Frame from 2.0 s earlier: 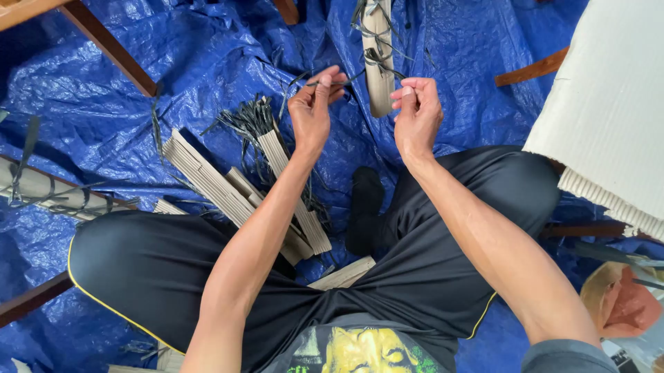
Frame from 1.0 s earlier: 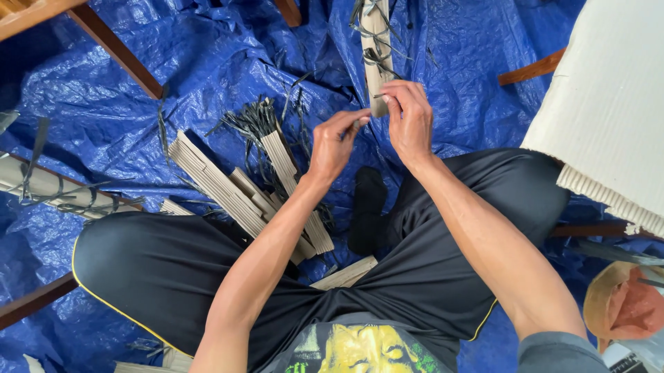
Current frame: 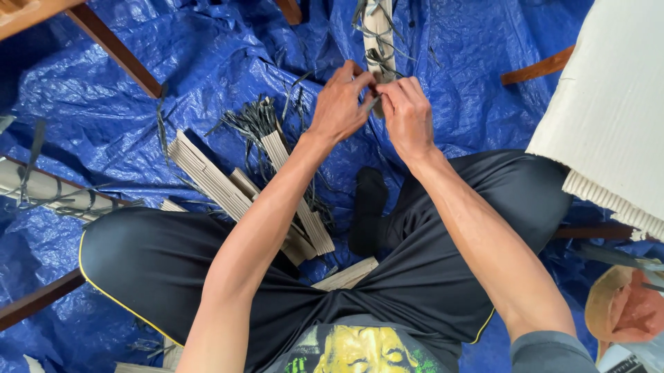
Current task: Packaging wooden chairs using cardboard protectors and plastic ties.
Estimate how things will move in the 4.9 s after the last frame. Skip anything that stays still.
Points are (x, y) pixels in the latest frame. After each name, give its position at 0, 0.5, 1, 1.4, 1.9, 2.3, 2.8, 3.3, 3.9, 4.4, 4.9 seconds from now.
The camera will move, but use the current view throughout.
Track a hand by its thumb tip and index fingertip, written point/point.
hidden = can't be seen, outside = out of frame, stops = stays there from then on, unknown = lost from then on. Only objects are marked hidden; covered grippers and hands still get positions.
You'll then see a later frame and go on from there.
left hand: (370, 90)/(368, 82) (375, 84)/(368, 98) (344, 82)/(354, 84) (346, 74)/(355, 81) (354, 75)/(364, 83) (359, 87)/(368, 95) (371, 102)/(371, 101) (377, 104)/(375, 102) (377, 96)/(375, 95) (374, 100)/(379, 88) (382, 99)/(378, 93)
right hand: (384, 96)/(380, 88) (379, 97)/(381, 95) (404, 85)/(400, 90) (417, 92)/(410, 94) (400, 92)/(398, 93) (389, 92)/(394, 96) (384, 89)/(390, 91) (385, 89)/(387, 88) (380, 101)/(378, 91) (382, 96)/(382, 94) (392, 95)/(395, 86)

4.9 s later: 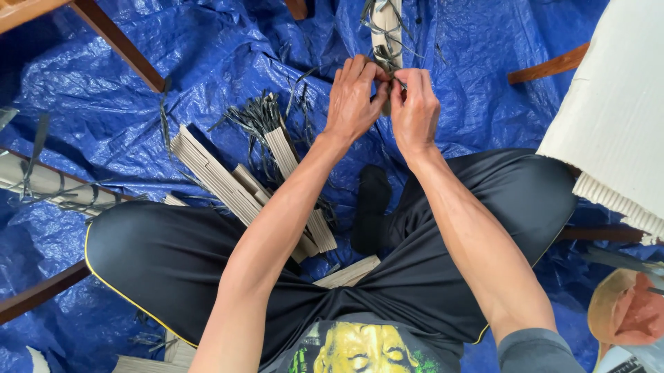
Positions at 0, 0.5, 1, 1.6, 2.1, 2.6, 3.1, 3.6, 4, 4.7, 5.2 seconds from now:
black plastic tie: (392, 80) (396, 81) (387, 79) (403, 98) stops
black plastic tie: hidden hidden hidden hidden hidden (326, 139) (384, 106) (429, 118) (420, 100) (412, 94) (410, 96)
left hand: (386, 86)/(382, 80) (387, 73)/(386, 76) (362, 60)/(362, 65) (305, 116)/(304, 114) (347, 161)/(337, 139) (341, 145)/(328, 130) (382, 99)/(375, 96) (381, 91)/(352, 59) (374, 94)/(373, 56) (367, 97)/(383, 60) (377, 96)/(388, 81)
right hand: (397, 83)/(400, 73) (396, 82)/(403, 79) (397, 78)/(402, 79) (393, 73)/(403, 75) (410, 79)/(419, 82) (433, 73)/(440, 78) (394, 87)/(388, 81) (440, 56)/(433, 64) (412, 79)/(405, 75) (417, 88)/(409, 79) (415, 92)/(408, 83)

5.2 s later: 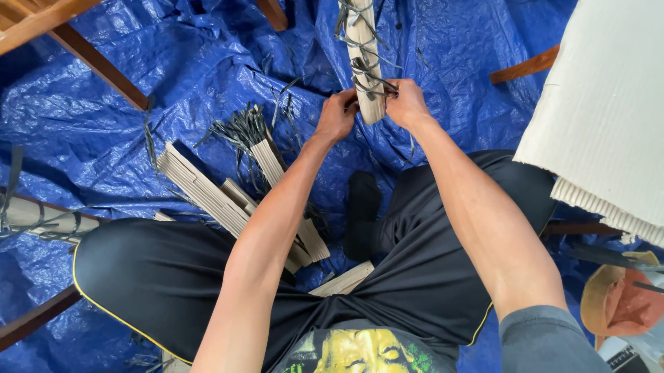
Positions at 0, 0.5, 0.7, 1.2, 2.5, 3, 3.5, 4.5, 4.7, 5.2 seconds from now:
black plastic tie: (386, 97) (388, 102) (387, 103) (385, 113) (359, 99) (348, 103) (361, 105) (347, 100) stops
left hand: (355, 103)/(362, 87) (346, 74)/(371, 82) (346, 77)/(374, 89) (342, 96)/(345, 93) (354, 116)/(349, 113) (332, 94)/(342, 86) (356, 100)/(352, 102) (311, 97)/(316, 99) (309, 97)/(316, 99) (318, 99)/(328, 105)
right hand: (390, 93)/(382, 85) (391, 98)/(387, 90) (389, 101)/(383, 90) (394, 101)/(396, 97) (366, 101)/(364, 93) (356, 105)/(352, 101) (368, 105)/(368, 102) (365, 94)/(360, 99) (356, 97)/(353, 97) (356, 92)/(358, 94)

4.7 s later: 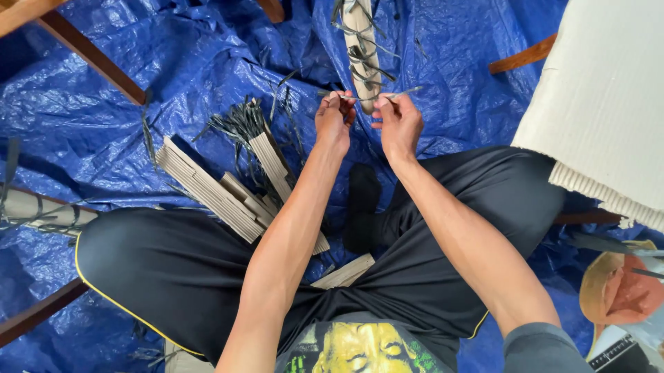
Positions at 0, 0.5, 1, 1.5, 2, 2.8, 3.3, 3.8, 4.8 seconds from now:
black plastic tie: (369, 98) (372, 101) (365, 96) (363, 96) (361, 102) (363, 104) (373, 104) (382, 103) (371, 117)
left hand: (334, 92)/(341, 95) (343, 95)/(352, 102) (360, 98)/(360, 97) (360, 98)/(351, 86) (355, 108)/(353, 104) (359, 108)/(359, 99) (369, 107)/(367, 102) (377, 100)/(377, 105) (374, 114)/(379, 122)
right hand: (382, 97)/(379, 97) (383, 92)/(384, 94) (372, 94)/(370, 90) (369, 95)/(369, 95) (365, 95)/(368, 96) (366, 98)/(367, 101) (378, 105)/(381, 99) (385, 103)/(391, 101) (425, 83)/(436, 77)

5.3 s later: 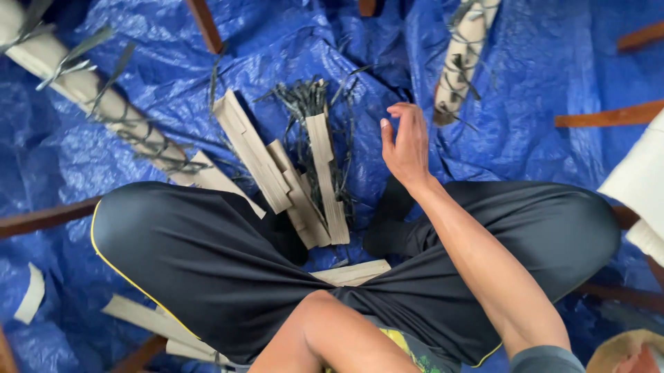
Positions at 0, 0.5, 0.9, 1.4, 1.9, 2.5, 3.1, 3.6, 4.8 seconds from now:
short corrugated cardboard strip: (220, 182) (220, 182) (220, 182) (193, 220) (199, 189) (235, 183) (268, 192) (264, 198) (278, 187)
bunch of cardboard strips and ties: (294, 171) (294, 171) (294, 171) (294, 171) (283, 200) (278, 197) (287, 194) (285, 198) (301, 190)
right hand: (387, 121)/(394, 112) (354, 153)/(359, 140) (335, 134)/(322, 112) (345, 154)/(347, 147) (325, 181)/(336, 181) (309, 204)/(320, 192) (314, 206)/(327, 194) (320, 202)/(331, 194) (310, 200)/(315, 197)

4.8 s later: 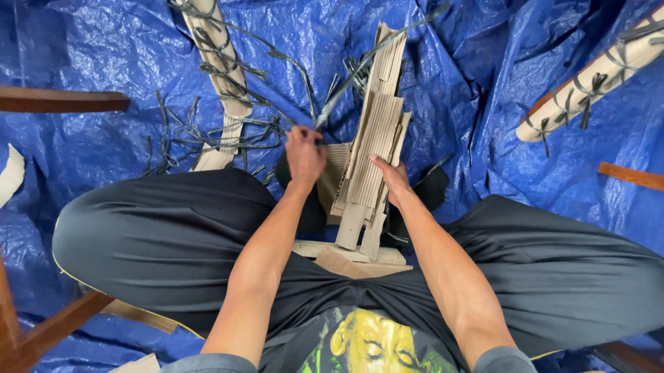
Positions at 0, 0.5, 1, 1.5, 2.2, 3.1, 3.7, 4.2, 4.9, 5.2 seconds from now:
left hand: (318, 149)/(316, 137) (326, 160)/(330, 149) (334, 172)/(339, 163) (338, 136)/(341, 128) (311, 135)/(305, 134) (338, 146)/(330, 128) (366, 152)/(356, 145) (366, 152)/(353, 136) (359, 164)/(344, 145) (353, 166)/(341, 149)
right hand: (372, 158)/(373, 153) (366, 158)/(371, 153) (368, 164)/(373, 159) (365, 165)/(360, 164) (380, 158)/(380, 155) (375, 163)/(382, 163) (379, 159)/(374, 159) (375, 157)/(379, 155) (366, 158)/(372, 152) (372, 156)/(415, 144)

